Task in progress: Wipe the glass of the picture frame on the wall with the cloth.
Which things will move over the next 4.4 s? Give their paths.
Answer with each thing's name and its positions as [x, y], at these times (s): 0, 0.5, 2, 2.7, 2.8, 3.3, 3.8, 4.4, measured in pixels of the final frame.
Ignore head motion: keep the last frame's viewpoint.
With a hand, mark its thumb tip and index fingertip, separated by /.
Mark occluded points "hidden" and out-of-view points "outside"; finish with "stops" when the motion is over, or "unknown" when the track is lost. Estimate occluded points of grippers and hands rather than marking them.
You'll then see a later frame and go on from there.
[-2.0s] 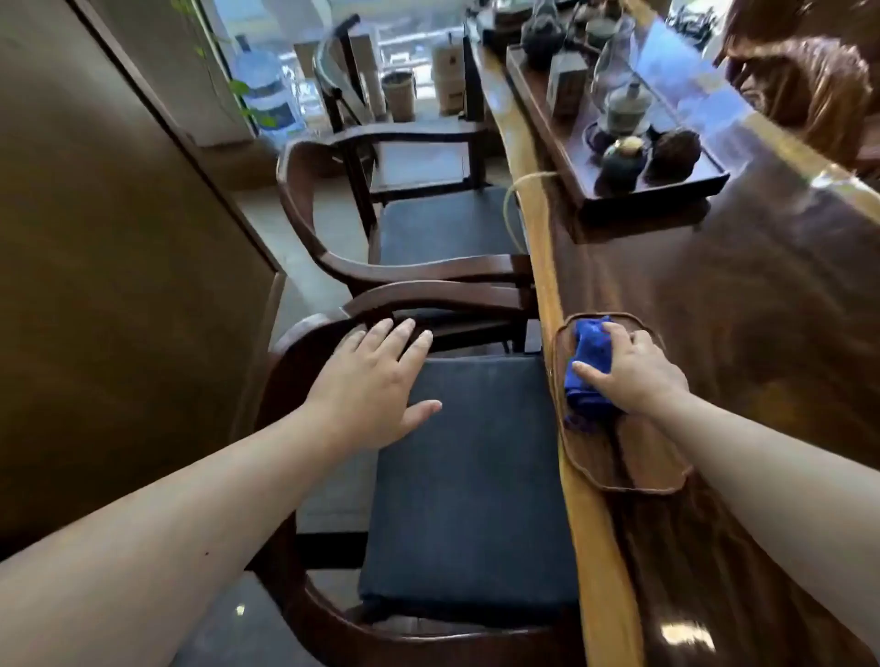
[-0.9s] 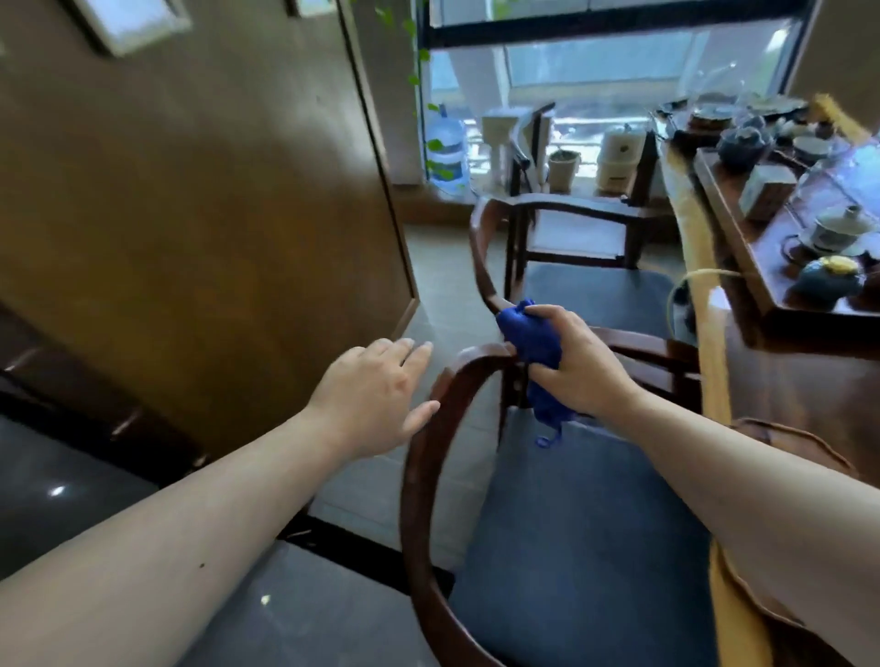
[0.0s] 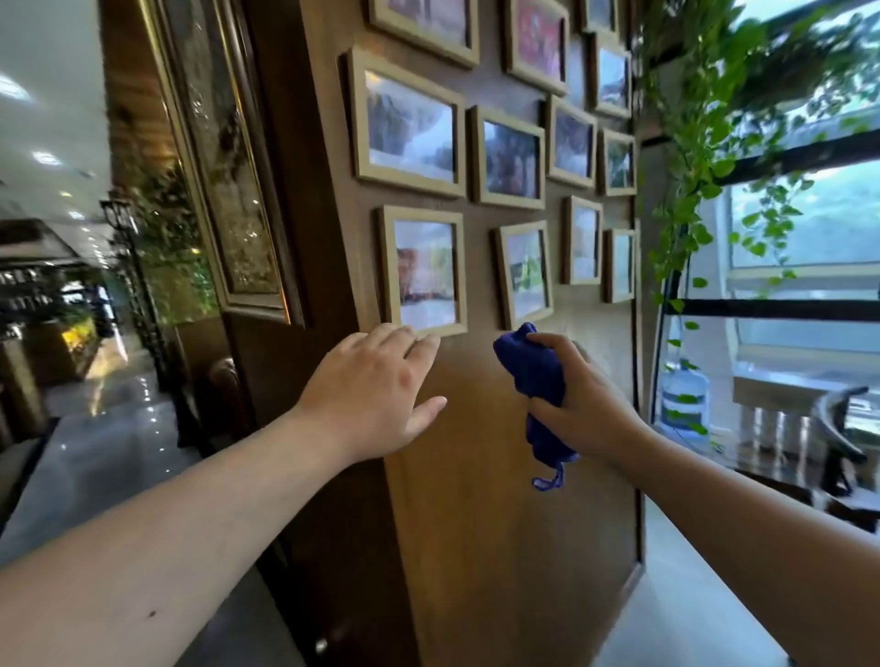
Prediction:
blue cloth: [542, 388] [473, 284] [447, 279] [418, 314] [422, 315] [475, 300] [529, 286] [530, 263]
left hand: [449, 397]/[434, 332] [425, 287]/[408, 238] [400, 272]/[389, 218] [400, 272]/[389, 217] [400, 272]/[389, 217] [404, 275]/[393, 224] [484, 276]/[483, 234] [517, 268]/[514, 225]
right hand: [535, 399]/[530, 335] [471, 288]/[468, 248] [444, 294]/[443, 257] [432, 337]/[413, 308] [435, 335]/[415, 308] [478, 319]/[469, 287] [526, 289]/[526, 258] [530, 269]/[524, 242]

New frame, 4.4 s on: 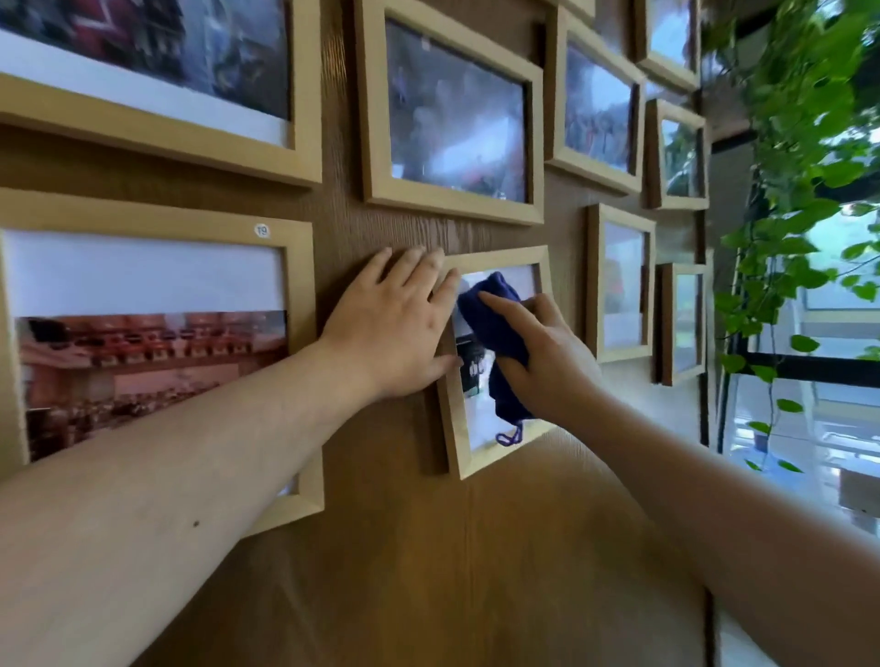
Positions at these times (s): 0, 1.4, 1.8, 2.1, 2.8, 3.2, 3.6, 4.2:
blue cloth: [499, 337] [502, 384] [521, 398] [507, 426] [576, 378] [629, 369] [666, 331] [642, 272]
left hand: [465, 351]/[459, 255] [462, 361]/[456, 262] [463, 360]/[453, 259] [462, 362]/[453, 261] [478, 353]/[476, 262] [556, 362]/[556, 272] [621, 331]/[618, 249] [620, 284]/[611, 215]
right hand: [500, 350]/[484, 290] [519, 416]/[490, 374] [537, 426]/[507, 385] [529, 455]/[491, 419] [588, 408]/[565, 357] [641, 399]/[618, 344] [676, 354]/[658, 307] [642, 282]/[640, 239]

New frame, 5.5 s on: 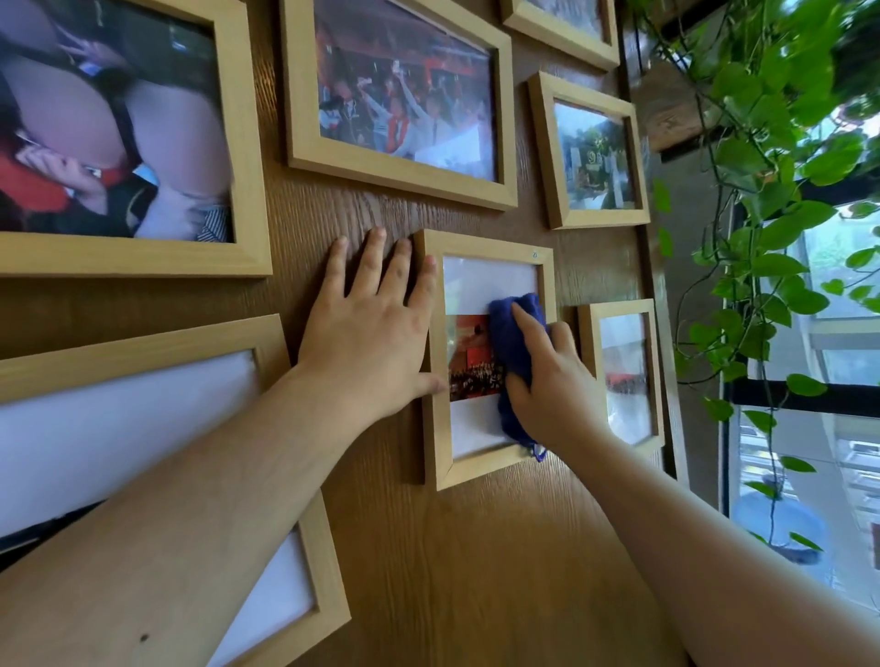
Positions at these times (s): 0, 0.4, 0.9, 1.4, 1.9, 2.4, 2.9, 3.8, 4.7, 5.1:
blue cloth: [514, 355] [526, 381] [526, 399] [504, 445] [573, 435] [655, 389] [659, 354] [645, 353] [623, 378] [641, 412]
left hand: [457, 372]/[434, 238] [458, 373]/[434, 241] [456, 374]/[434, 240] [456, 374]/[430, 241] [462, 391]/[455, 276] [591, 399]/[588, 294] [624, 362]/[615, 285] [613, 372]/[612, 295] stops
right hand: [512, 371]/[517, 306] [531, 405]/[524, 343] [543, 434]/[513, 384] [525, 479]/[483, 427] [583, 465]/[561, 403] [665, 408]/[647, 346] [657, 359]/[672, 303] [639, 351]/[651, 325] [620, 391]/[622, 354] [640, 413]/[639, 381]

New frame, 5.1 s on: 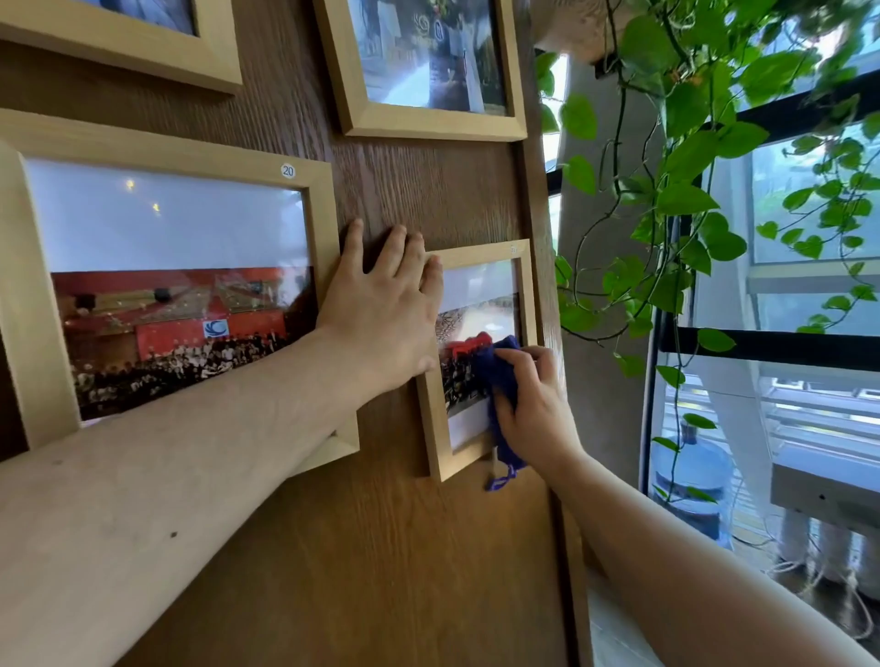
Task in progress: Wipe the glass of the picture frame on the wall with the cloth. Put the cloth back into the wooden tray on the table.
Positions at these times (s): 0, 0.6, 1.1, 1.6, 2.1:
blue cloth: [499, 388] [567, 403] outside hidden hidden
left hand: [442, 349]/[437, 241] [482, 367]/[478, 276] [776, 607]/[771, 443] unknown
right hand: [498, 390]/[500, 349] [572, 365]/[582, 331] outside unknown

